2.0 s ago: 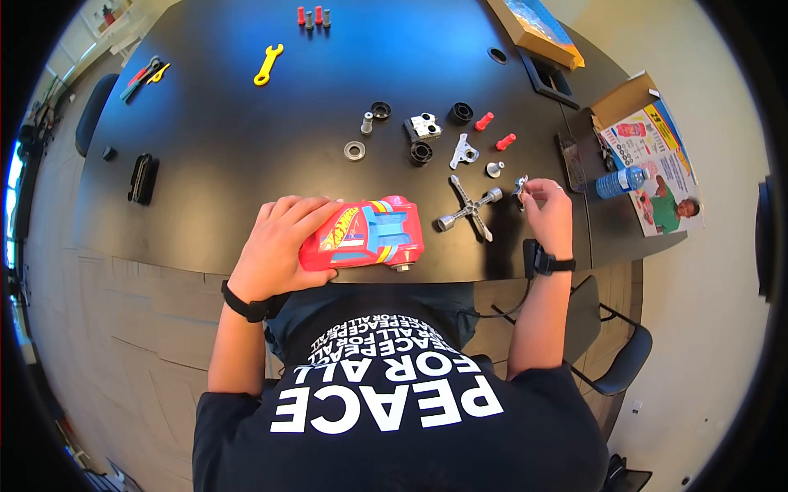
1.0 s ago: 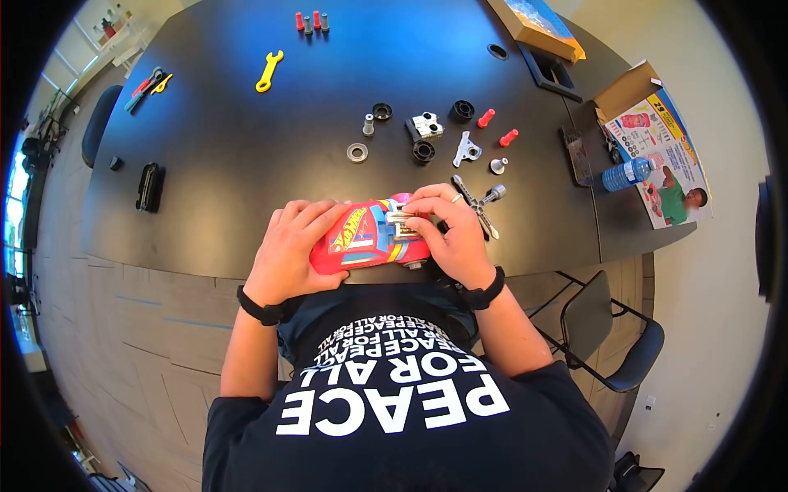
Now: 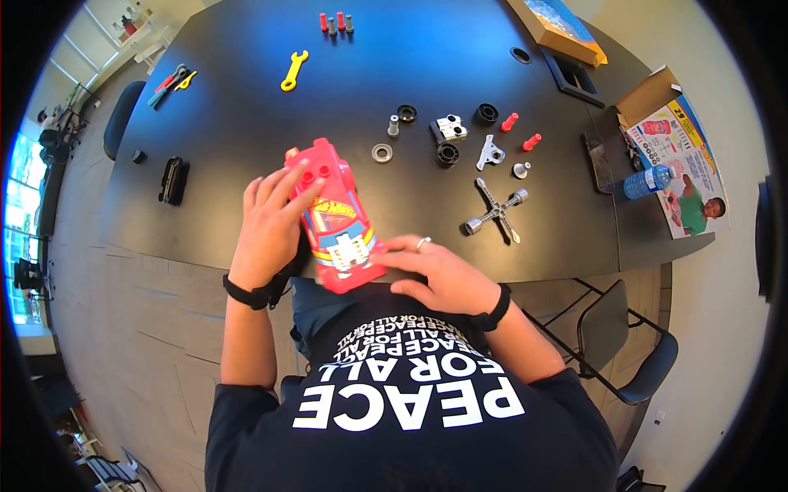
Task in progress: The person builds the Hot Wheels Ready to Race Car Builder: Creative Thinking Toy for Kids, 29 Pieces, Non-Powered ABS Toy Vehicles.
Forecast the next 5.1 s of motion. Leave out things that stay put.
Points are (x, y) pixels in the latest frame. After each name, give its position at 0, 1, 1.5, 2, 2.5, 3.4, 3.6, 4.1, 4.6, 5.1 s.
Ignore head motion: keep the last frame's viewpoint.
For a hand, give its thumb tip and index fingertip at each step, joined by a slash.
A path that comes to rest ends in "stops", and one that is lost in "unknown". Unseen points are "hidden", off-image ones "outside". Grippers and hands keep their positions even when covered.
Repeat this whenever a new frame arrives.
red toy car body: (332, 215) (344, 229) (355, 236) (367, 233) (356, 218) (340, 218) (340, 221) (333, 222) (333, 222) (343, 241)
chrome engine block with two holes: (449, 128) (405, 193) (391, 221) (383, 214) (383, 214) (383, 214) (383, 214) (373, 216) (408, 210) (408, 210)
red toy screw: (531, 143) (531, 143) (531, 143) (531, 143) (531, 143) (531, 126) (454, 160) (424, 189) (383, 228) (383, 228)
gray cross wrench: (497, 210) (497, 210) (497, 210) (497, 210) (497, 210) (497, 210) (497, 210) (497, 210) (499, 210) (460, 212)
left hand: (292, 218)/(319, 180) (302, 284)/(322, 232) (318, 286)/(344, 235) (318, 283)/(342, 234) (301, 261)/(328, 213) (363, 257)/(366, 208) (381, 247)/(387, 206) (383, 236)/(362, 175) (359, 268)/(338, 177) (306, 272)/(294, 205)
right hand: (398, 282)/(381, 254) (418, 202)/(407, 161) (406, 223)/(387, 200) (510, 160)/(523, 140) (451, 175)/(451, 155) (535, 124)/(530, 110) (460, 166)/(452, 144) (384, 213)/(366, 191) (506, 228)/(520, 218) (492, 209)/(481, 199)

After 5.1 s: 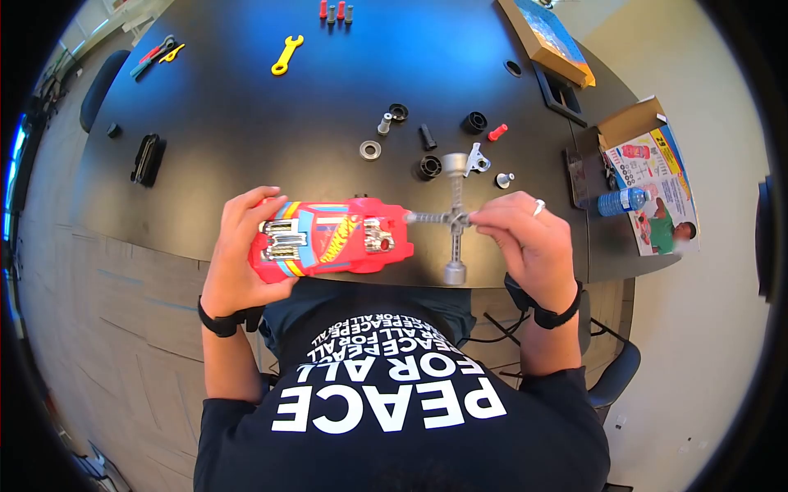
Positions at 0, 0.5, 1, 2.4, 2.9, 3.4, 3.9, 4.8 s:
red toy car body: (330, 239) (347, 249) (342, 244) (357, 216) (359, 221) (361, 217) (354, 224) (358, 224)
red toy screw: (497, 133) (497, 133) (497, 133) (422, 234) (395, 223) (347, 158) stops
gray cross wrench: (456, 219) (436, 235) (449, 213) (459, 253) (483, 240) (475, 223) (428, 220) (445, 219)
left hand: (288, 268)/(282, 197) (307, 277)/(304, 212) (303, 274)/(295, 209) (354, 254)/(351, 203) (394, 224)/(409, 177) (382, 248)/(393, 160) (318, 257)/(326, 194) (322, 261)/(328, 197)
right hand: (487, 218)/(480, 209) (457, 233)/(460, 222) (472, 200)/(474, 194) (419, 242)/(423, 230) (490, 224)/(487, 198) (473, 223)/(482, 207) (427, 226)/(432, 210) (461, 217)/(469, 204)

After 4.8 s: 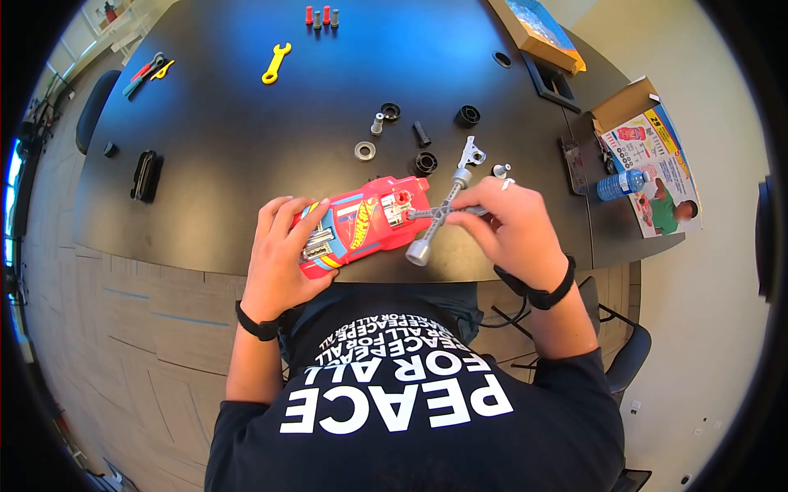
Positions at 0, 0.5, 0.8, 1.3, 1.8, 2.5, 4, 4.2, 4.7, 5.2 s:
red toy car body: (358, 225) (326, 209) (329, 212) (327, 217) (329, 217) (330, 216) (315, 232) stops
gray cross wrench: (441, 213) (471, 194) (455, 178) stops
black toy wheel: (425, 164) (425, 164) (425, 164) (417, 169) (394, 201) (283, 281) stops
silver wheel rim: (364, 150) (364, 150) (364, 150) (364, 150) (364, 150) hidden (418, 163) (406, 188) (292, 276) (283, 291)
left hand: (325, 264)/(326, 200) (310, 265)/(282, 203) (316, 284)/(287, 209) (318, 291)/(286, 220) (316, 292)/(288, 213) (304, 304)/(289, 209) (263, 307)/(273, 244) (283, 310)/(274, 244) (315, 277)/(276, 242) (315, 280)/(276, 244)
right hand: (459, 211)/(466, 197) (482, 194)/(487, 191) (437, 173)/(446, 154) (423, 168)/(421, 158) (403, 195)/(396, 183) (384, 195)/(382, 186) (424, 153)/(418, 151) (406, 166)/(391, 169) (293, 270)/(281, 253) (287, 282)/(282, 270)

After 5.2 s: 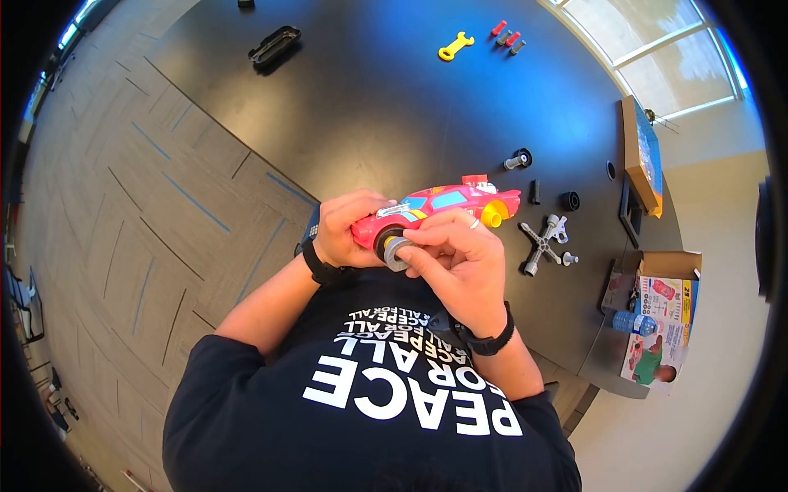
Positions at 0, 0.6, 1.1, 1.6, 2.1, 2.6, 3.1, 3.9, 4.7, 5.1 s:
silver wheel rim: (396, 252) (391, 248) (389, 245) (386, 250) (391, 241) (396, 234) stops
silver toy screw: (513, 161) (513, 161) (513, 161) (513, 161) (513, 161) (513, 161) (513, 161) (416, 247) (396, 232) (396, 232)
left hand: (405, 256)/(391, 201) (405, 253)/(391, 204) (402, 242)/(390, 202) (398, 252)/(388, 203) (403, 249)/(388, 200) (408, 260)/(388, 198) (408, 249)/(389, 199) (403, 231)/(391, 199) stops
right hand: (404, 247)/(409, 233) (400, 241)/(400, 225) (388, 258)/(393, 226) (392, 261)/(386, 231) (381, 258)/(402, 225) (560, 241)/(572, 231) (553, 217)/(564, 206) (421, 268)/(427, 235) (406, 284)/(449, 263) (431, 254)/(433, 248)

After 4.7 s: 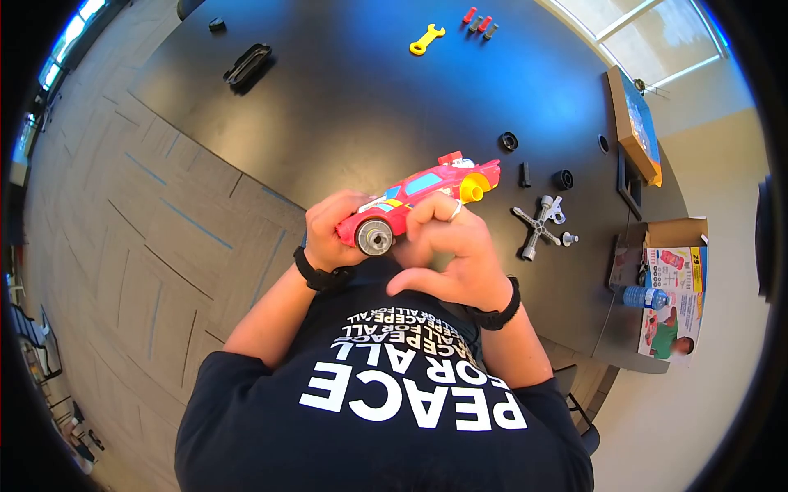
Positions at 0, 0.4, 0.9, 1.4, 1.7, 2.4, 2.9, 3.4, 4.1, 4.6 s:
black toy wheel: (563, 180) (563, 180) (563, 180) (563, 180) (565, 178) (557, 167) (491, 213) stops
black wheel rim: (508, 141) (508, 141) (508, 141) (508, 141) (508, 141) (508, 141) (508, 141) (508, 141) (505, 155) (540, 213)
left hand: (388, 226)/(374, 200) (390, 227)/(375, 199) (392, 229)/(375, 199) (396, 225)/(378, 192) (395, 229)/(388, 179) (388, 235)/(390, 185) (388, 233)/(388, 188) stops
right hand: (387, 282)/(430, 256) (409, 249)/(412, 243) (395, 236)/(392, 221) (455, 219)/(475, 198) (556, 182)/(572, 160) (546, 171)/(557, 144) (485, 234)/(503, 193) (523, 192)/(525, 168) (509, 158)/(502, 147) (542, 218)/(551, 201)

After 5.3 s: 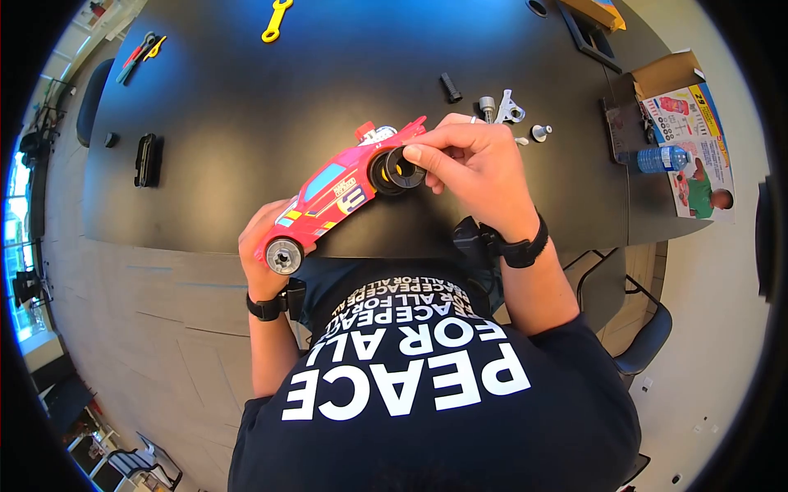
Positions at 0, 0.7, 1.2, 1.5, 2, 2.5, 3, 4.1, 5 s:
black wheel rim: (405, 167) (392, 175) (391, 174) (392, 173) (391, 165) (400, 182) (399, 191) stops
black toy screw: (449, 87) (449, 87) (449, 87) (449, 87) (449, 87) (449, 87) (449, 87) (433, 152) (402, 191)
left hand: (321, 240)/(292, 200) (321, 241)/(292, 201) (320, 240)/(291, 201) (321, 240)/(292, 201) (318, 234)/(294, 199) (355, 238)/(292, 174) (398, 203)/(375, 165) (413, 211)/(372, 164) (395, 202)/(370, 156)
right hand: (409, 150)/(407, 150) (399, 156)/(405, 150) (396, 152)/(399, 145) (385, 198)/(394, 149) (380, 183)/(399, 140) (389, 205)/(404, 158) (403, 206)/(399, 166) (443, 136)/(441, 127) (517, 134)/(517, 122)

